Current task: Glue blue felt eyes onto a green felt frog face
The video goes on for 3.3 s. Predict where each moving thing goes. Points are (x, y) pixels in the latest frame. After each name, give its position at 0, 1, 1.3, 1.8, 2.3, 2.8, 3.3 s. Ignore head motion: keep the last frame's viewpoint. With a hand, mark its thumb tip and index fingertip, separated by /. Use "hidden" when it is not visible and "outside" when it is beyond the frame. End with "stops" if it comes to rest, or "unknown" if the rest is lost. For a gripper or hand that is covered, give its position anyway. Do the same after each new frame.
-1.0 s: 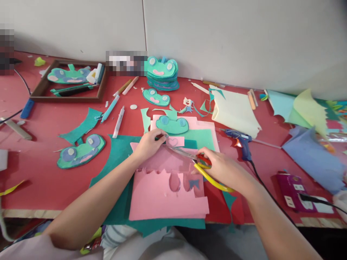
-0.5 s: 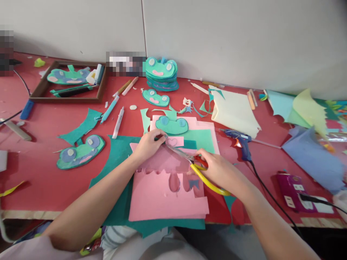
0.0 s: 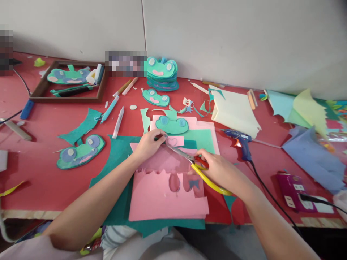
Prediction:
scissors with yellow and red handles: (195, 163) (195, 164) (195, 163) (214, 155) (215, 143) (221, 138) (222, 138)
small pink felt strip with drawn outline: (174, 142) (174, 142) (174, 141) (171, 137) (188, 142) (187, 146) (188, 146)
left hand: (164, 137)/(166, 138) (164, 137)/(167, 139) (164, 136)/(166, 139) (162, 133)/(164, 135) (177, 135)/(179, 139) (175, 136)/(179, 141) (179, 134)/(181, 138)
right hand: (194, 165)/(197, 161) (192, 166)/(197, 162) (194, 165)/(198, 161) (207, 160)/(212, 150) (202, 146)/(203, 141) (202, 144)/(204, 138) (201, 146)/(207, 138)

